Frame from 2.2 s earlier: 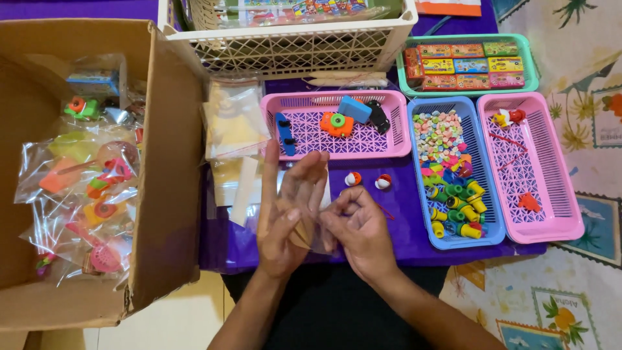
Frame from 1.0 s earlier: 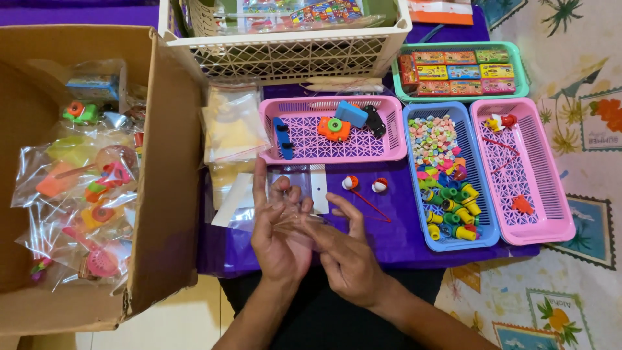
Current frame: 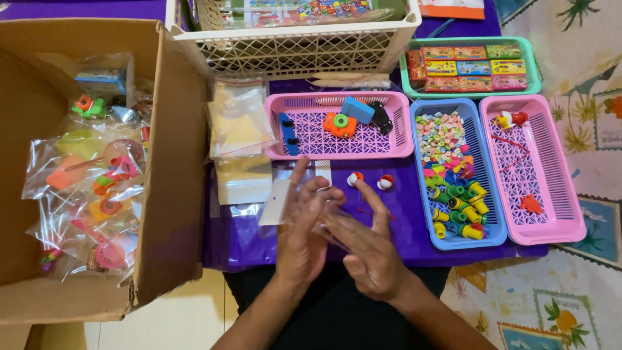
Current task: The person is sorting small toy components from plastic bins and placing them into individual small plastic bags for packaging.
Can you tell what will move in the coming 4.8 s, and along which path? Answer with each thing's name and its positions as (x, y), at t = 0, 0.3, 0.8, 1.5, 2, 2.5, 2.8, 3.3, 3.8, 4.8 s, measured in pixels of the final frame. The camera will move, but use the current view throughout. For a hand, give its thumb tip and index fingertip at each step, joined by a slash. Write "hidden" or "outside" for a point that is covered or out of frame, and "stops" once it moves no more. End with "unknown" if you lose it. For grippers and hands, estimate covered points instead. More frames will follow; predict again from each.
clear plastic bag with white header: (306, 216) (295, 224) (296, 216) (297, 214) (296, 209) (286, 203) (280, 203) (260, 198) (258, 199) (297, 205)
thin red toy fishing rod: (383, 209) (383, 209) (383, 209) (383, 209) (383, 209) (383, 209) (383, 209) (361, 218) (344, 221) (290, 199)
left hand: (321, 200)/(306, 159) (307, 202)/(297, 166) (315, 205)/(310, 197) (310, 196)/(311, 190) (306, 192)/(309, 188) (259, 180)/(275, 174) (254, 178)/(273, 173) (217, 175)/(237, 169) (227, 178)/(241, 172) (282, 177)/(293, 175)
right hand: (348, 263)/(326, 219) (313, 261)/(296, 232) (320, 260)/(305, 214) (313, 248)/(314, 211) (323, 251)/(322, 207) (382, 185)/(372, 175) (366, 198)/(363, 190) (372, 224)/(379, 225) (361, 228)/(362, 223) (333, 223)/(328, 207)

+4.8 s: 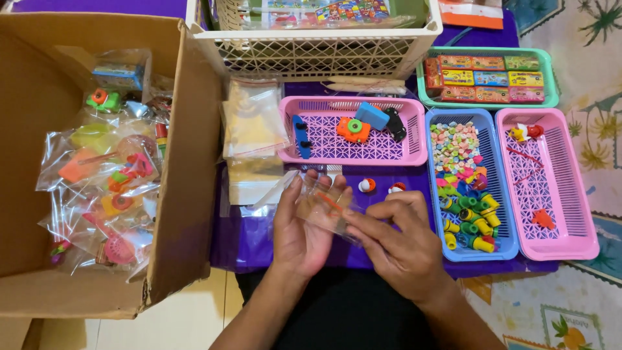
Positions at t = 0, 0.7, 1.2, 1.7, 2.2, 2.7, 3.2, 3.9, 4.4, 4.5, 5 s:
clear plastic bag with white header: (313, 206) (316, 214) (320, 212) (321, 207) (329, 208) (323, 208) (322, 207) (309, 206) (306, 212) (306, 212) (298, 215)
thin red toy fishing rod: (335, 206) (314, 213) (315, 207) (319, 205) (332, 209) (321, 206) (319, 205) (312, 211) (301, 205) (299, 204) (287, 198)
orange and white toy fish: (397, 190) (397, 190) (396, 191) (415, 213) (357, 223) (311, 192) (308, 193) (301, 193) (300, 197) (300, 193) (288, 195)
orange and white toy fish: (366, 186) (366, 186) (366, 186) (366, 186) (366, 186) (366, 186) (369, 186) (345, 221) (320, 219) (307, 212) (294, 208)
left hand: (299, 178)/(311, 176) (292, 179)/(315, 175) (292, 179)/(315, 175) (294, 179)/(312, 173) (307, 180)/(328, 176) (299, 182)/(316, 177) (292, 181)/(316, 174) (293, 187)/(306, 179) (295, 187)/(307, 184) (292, 188)/(307, 182) (278, 188)/(294, 174)
right hand: (351, 227)/(348, 211) (396, 189)/(394, 178) (392, 193)/(393, 178) (411, 220)/(431, 206) (349, 242)/(373, 236) (385, 202)/(389, 179) (363, 191)/(367, 178) (345, 235)/(355, 223) (320, 235)/(327, 222) (319, 238)/(314, 224) (341, 239)/(348, 211)

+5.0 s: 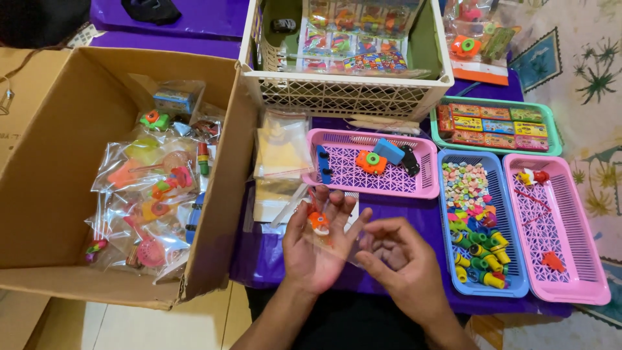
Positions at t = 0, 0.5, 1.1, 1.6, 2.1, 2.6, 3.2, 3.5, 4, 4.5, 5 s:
clear plastic bag with white header: (323, 229) (353, 243) (343, 231) (358, 236) (367, 250) (378, 258) (381, 269) (387, 270) stops
thin red toy fishing rod: (317, 211) (333, 226) (339, 226) (354, 229) (363, 238) (373, 254) (370, 270) (374, 273) (377, 274) hidden hidden
orange and white toy fish: (315, 211) (335, 238) (337, 247) (354, 250) (368, 270) (379, 280) (385, 288) (391, 287) stops
orange and white toy fish: (319, 224) (361, 250) (348, 237) (359, 235) (367, 252) (383, 262) (381, 271) (386, 271) stops
left hand: (307, 203)/(322, 193) (325, 246)/(328, 218) (333, 231)/(326, 225) (327, 229)/(333, 232) (349, 232)/(351, 238) (363, 240)/(359, 246) (367, 246)/(354, 217) (373, 251)/(368, 221) (373, 258)/(383, 248) (376, 259)/(378, 249) (370, 269)/(377, 251)
right hand: (360, 255)/(367, 231) (400, 224)/(397, 225) (396, 241)/(390, 215) (383, 231)/(384, 236) (390, 241)/(394, 239) (392, 246)/(396, 252) (397, 249)/(398, 258) (400, 255)/(411, 247) (400, 256)/(401, 245) (377, 233)/(372, 226) (370, 229)/(378, 236)

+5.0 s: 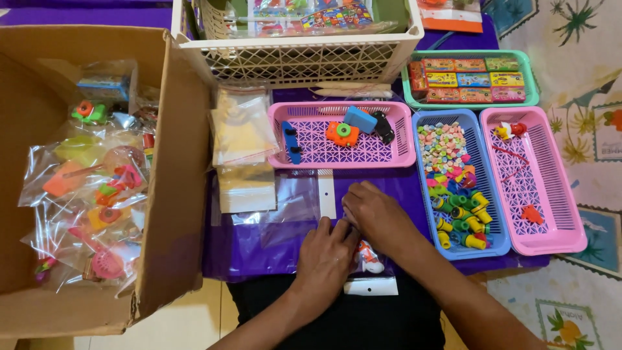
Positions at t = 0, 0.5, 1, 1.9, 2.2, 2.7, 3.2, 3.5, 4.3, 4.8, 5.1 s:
thin clear adhesive backing strip: hidden (360, 222) (396, 196) (374, 95) (371, 91) (378, 90) (364, 91) (368, 89) hidden hidden hidden
right hand: (345, 209)/(354, 215) (364, 202)/(365, 200) (416, 177)/(414, 175) (386, 88)/(381, 85) (386, 74)/(388, 78) (397, 76)/(392, 86) (382, 76)/(377, 71) (373, 71)/(375, 68) (397, 98)/(379, 102) (395, 79)/(378, 74) (381, 87)/(378, 82)

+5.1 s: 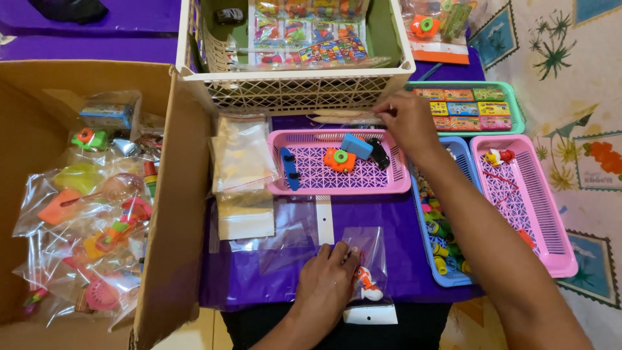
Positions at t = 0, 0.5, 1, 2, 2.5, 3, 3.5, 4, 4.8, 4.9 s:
left hand: (348, 275)/(357, 251) (346, 273)/(357, 249) (348, 275)/(355, 249) (346, 278)/(354, 251) (347, 268)/(354, 253) (347, 250)/(349, 228) (345, 243)/(341, 222) (347, 245)/(342, 225) (344, 244)/(343, 248) (345, 246)/(345, 249)
right hand: (377, 115)/(374, 111) (382, 121)/(375, 100) (372, 123)/(372, 121) (404, 90)/(405, 106) (379, 216)/(381, 221) (373, 243)/(374, 222) (374, 243)/(381, 217) (379, 240)/(377, 234) (379, 242)/(377, 243) (380, 244)/(377, 244)

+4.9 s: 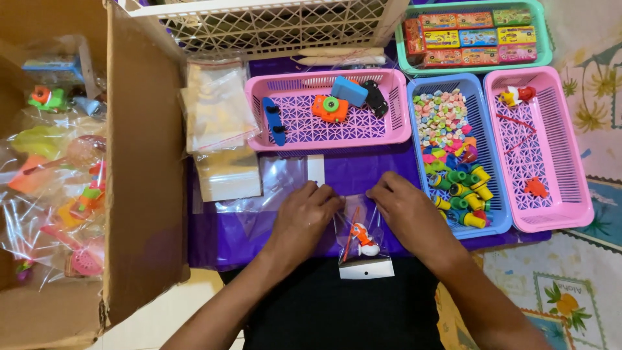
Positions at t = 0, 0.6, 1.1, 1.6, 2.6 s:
clear plastic bag with white header: (363, 236) (361, 236) (362, 237) (361, 236) (343, 245)
orange and white toy fish: (361, 233) (359, 233) (359, 233) (358, 233) (347, 245)
left hand: (337, 204)/(337, 208) (337, 208)/(337, 207) (336, 210)/(336, 211) (332, 215)/(338, 204) (338, 240)/(323, 201)
right hand: (375, 200)/(373, 201) (374, 208)/(368, 209) (373, 209)/(366, 205) (382, 225)/(371, 206) (354, 217)/(359, 215)

